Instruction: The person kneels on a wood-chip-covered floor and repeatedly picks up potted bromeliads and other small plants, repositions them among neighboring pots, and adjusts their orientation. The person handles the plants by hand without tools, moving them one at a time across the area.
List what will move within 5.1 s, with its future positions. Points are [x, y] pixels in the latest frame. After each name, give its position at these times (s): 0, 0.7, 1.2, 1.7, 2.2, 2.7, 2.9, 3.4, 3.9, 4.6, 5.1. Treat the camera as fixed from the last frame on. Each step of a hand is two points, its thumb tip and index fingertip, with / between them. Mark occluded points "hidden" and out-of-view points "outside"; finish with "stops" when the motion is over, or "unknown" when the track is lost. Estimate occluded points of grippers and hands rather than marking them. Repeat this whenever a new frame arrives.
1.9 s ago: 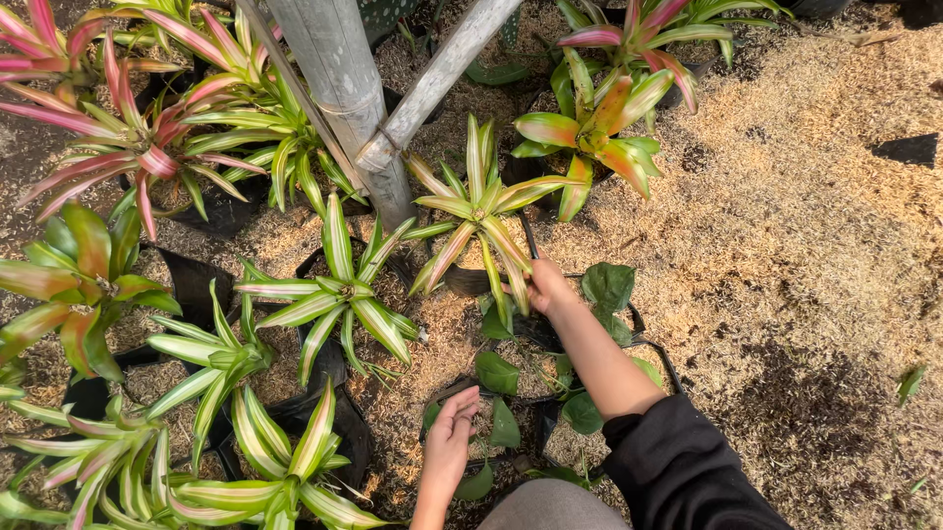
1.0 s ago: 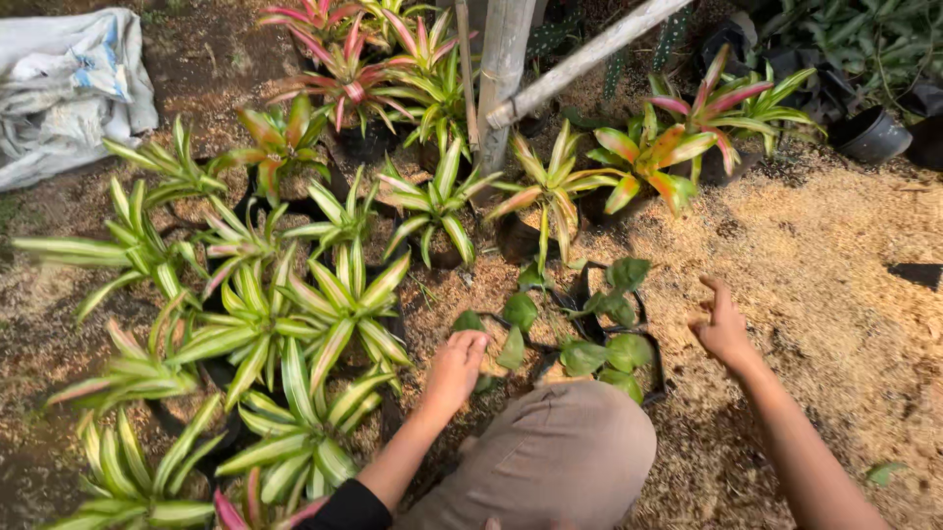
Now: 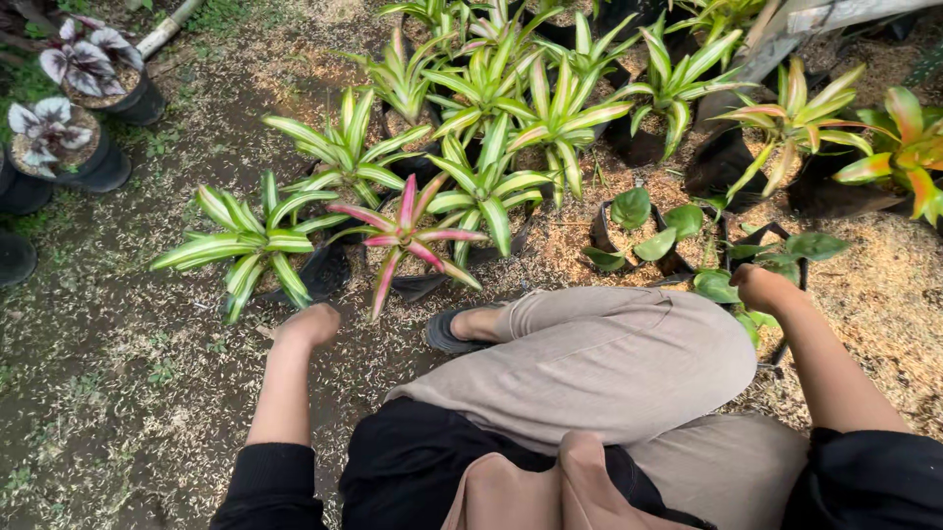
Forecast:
green and white striped bromeliad: [262, 243] [296, 226] [276, 208] [293, 63] outside outside outside outside outside outside outside
black plastic planter bag: [299, 275] [323, 253] [309, 233] [301, 105] [892, 176] [806, 529] outside outside outside outside outside
left hand: [333, 314]/[333, 319] [310, 263]/[324, 265] [294, 252]/[293, 245] [277, 141]/[291, 129] [818, 183]/[838, 186] [746, 511]/[760, 471] [697, 518]/[722, 477] [713, 522]/[708, 481] outside/[718, 491] outside/[725, 483] [747, 512]/[768, 461]
right hand: [741, 286]/[727, 278] [711, 318]/[718, 281] [708, 305]/[715, 288] [727, 307]/[719, 295] [930, 466]/[938, 443] outside outside outside outside outside outside

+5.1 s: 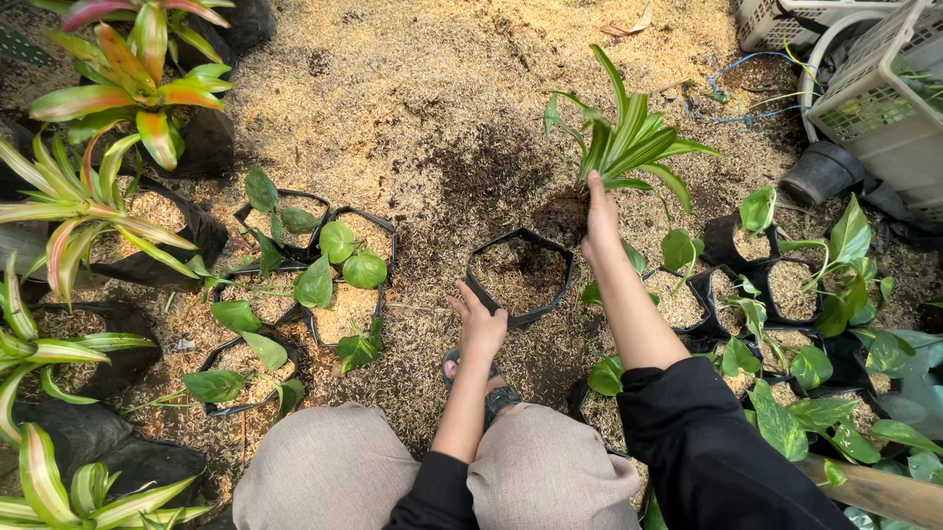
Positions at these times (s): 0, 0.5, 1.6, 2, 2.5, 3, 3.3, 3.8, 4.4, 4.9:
green and white striped bromeliad: [611, 159] [522, 143] [471, 158] [464, 183] [464, 198] [477, 196] [475, 191] [508, 144] [519, 166] [519, 182]
left hand: [502, 307]/[452, 277] [470, 218]/[449, 185] [446, 199]/[431, 182] [460, 219]/[436, 232] [470, 226]/[447, 228] [473, 228]/[451, 230] [473, 217]/[450, 225] [495, 186]/[493, 169] [488, 201]/[483, 169] [477, 193]/[472, 180]
right hand: [592, 180]/[590, 179] [510, 167]/[518, 161] [490, 233]/[520, 189] [490, 226]/[502, 196] [506, 214]/[493, 185] [520, 195]/[506, 172] [528, 189]/[512, 161] [560, 253]/[558, 240] [545, 277]/[539, 271] [581, 269]/[596, 228]

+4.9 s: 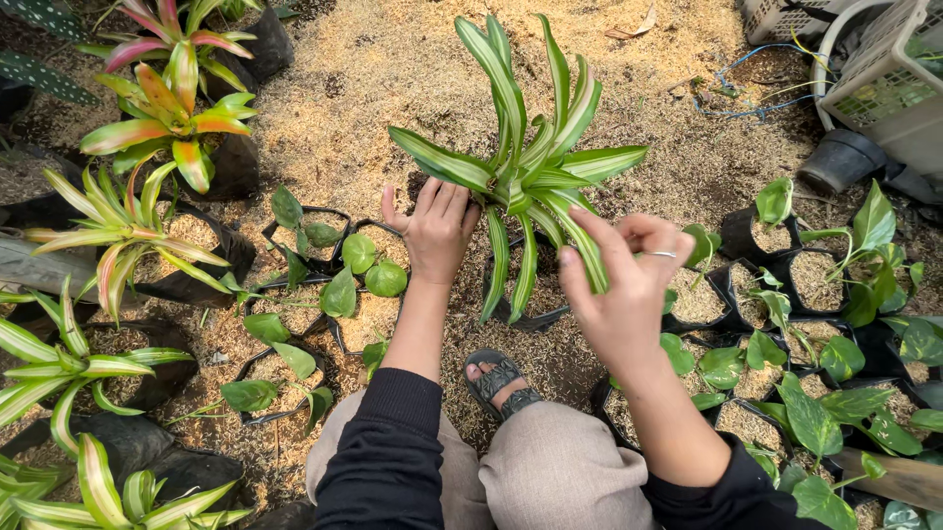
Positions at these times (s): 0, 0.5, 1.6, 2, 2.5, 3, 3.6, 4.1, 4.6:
green and white striped bromeliad: [514, 184] [519, 196] [502, 194] [466, 173] [458, 164] [425, 173] [450, 203] [471, 211] [450, 213]
left hand: [475, 196]/[469, 183] [479, 204]/[472, 204] [497, 237]/[479, 247] [476, 210]/[468, 217] [473, 201]/[470, 207] [452, 212]/[452, 220] [475, 231]/[472, 228] [494, 242]/[490, 239] [476, 243]/[470, 239]
right hand: [571, 258]/[581, 219] [528, 271]/[499, 227] [519, 259]/[517, 219] [551, 264]/[552, 248] [499, 288]/[536, 251] [515, 288]/[521, 249] [559, 222]/[598, 211] [541, 251]/[547, 248] [526, 272]/[528, 258]

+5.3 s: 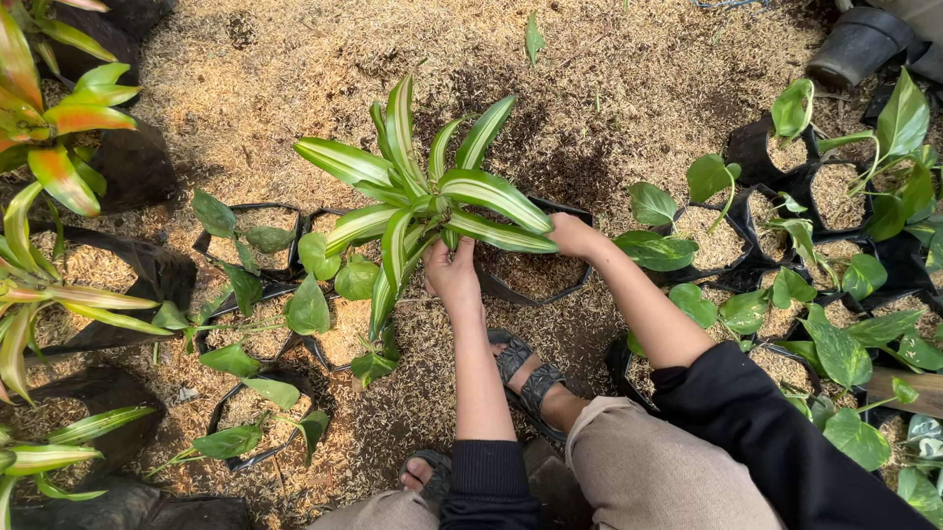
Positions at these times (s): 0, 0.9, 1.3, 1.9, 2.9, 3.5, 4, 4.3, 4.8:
green and white striped bromeliad: [436, 206] [437, 211] [466, 209] [465, 213] [426, 219] [535, 224] [544, 237] [536, 231] [532, 235]
left hand: [470, 230]/[459, 224] [472, 232]/[462, 223] [499, 233]/[490, 229] [497, 233]/[486, 226] [459, 239]/[439, 236] [527, 255]/[521, 247] [525, 254]/[527, 252] [528, 248]/[520, 241] [538, 256]/[508, 239]
right hand: [540, 241]/[540, 237] [526, 279]/[523, 256] [587, 238]/[577, 223] [535, 271]/[524, 243] [512, 218]/[501, 193] [570, 248]/[565, 217] [561, 237]/[557, 224] [543, 246]/[543, 242] [533, 247]/[537, 237]

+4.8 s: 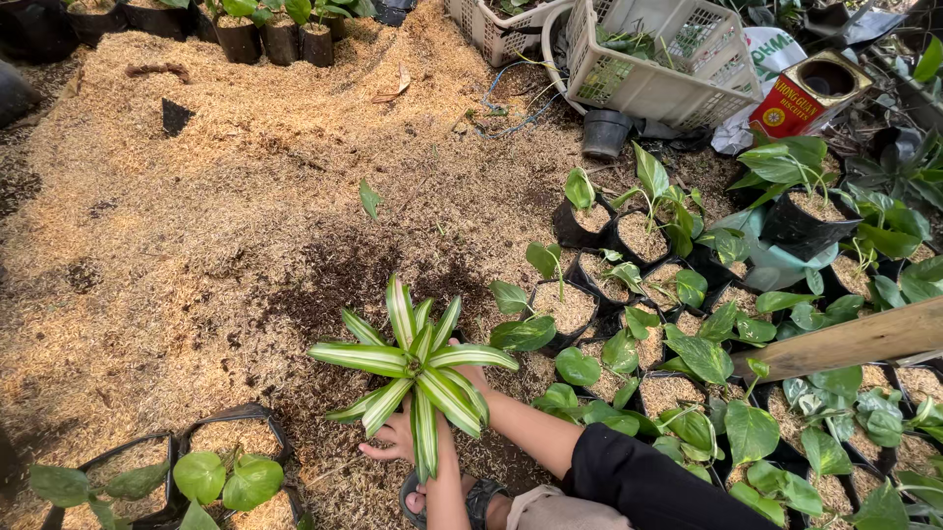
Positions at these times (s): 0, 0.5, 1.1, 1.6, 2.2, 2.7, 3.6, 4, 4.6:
left hand: [425, 386]/[394, 381] [411, 405]/[389, 398] [409, 408]/[381, 410] [416, 404]/[387, 400] [423, 403]/[399, 395] [428, 411]/[405, 401] [435, 405]/[402, 397] [366, 428]/[353, 415] [381, 408]/[360, 399]
right hand: [421, 377]/[423, 366] [425, 392]/[423, 360] [429, 381]/[428, 363] [421, 375]/[417, 364] [433, 377]/[423, 364] [441, 373]/[430, 355] [460, 317]/[452, 280] [439, 334]/[429, 304] [482, 321]/[477, 324]

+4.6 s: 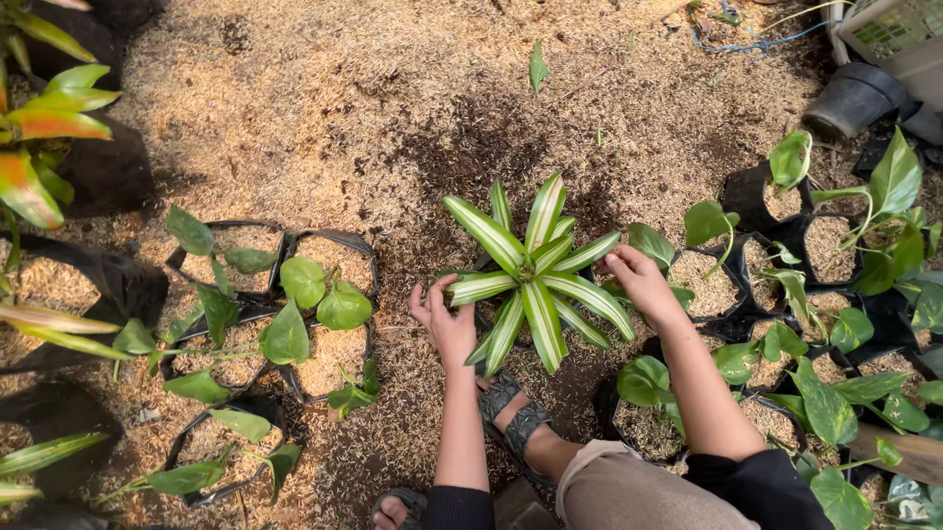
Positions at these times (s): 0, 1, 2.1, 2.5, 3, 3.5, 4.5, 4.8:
left hand: [470, 297]/[453, 281] [495, 298]/[485, 293] [504, 303]/[487, 301] [499, 295]/[482, 299] [403, 309]/[395, 294] [429, 282]/[432, 260] [444, 357]/[433, 351] [557, 370]/[558, 339]
right hand: [608, 257]/[599, 257] [572, 322]/[575, 315] [572, 321]/[573, 313] [567, 322]/[576, 316] [580, 321]/[573, 318] [595, 247]/[584, 236] [620, 251]/[618, 249] [617, 255]/[615, 254]

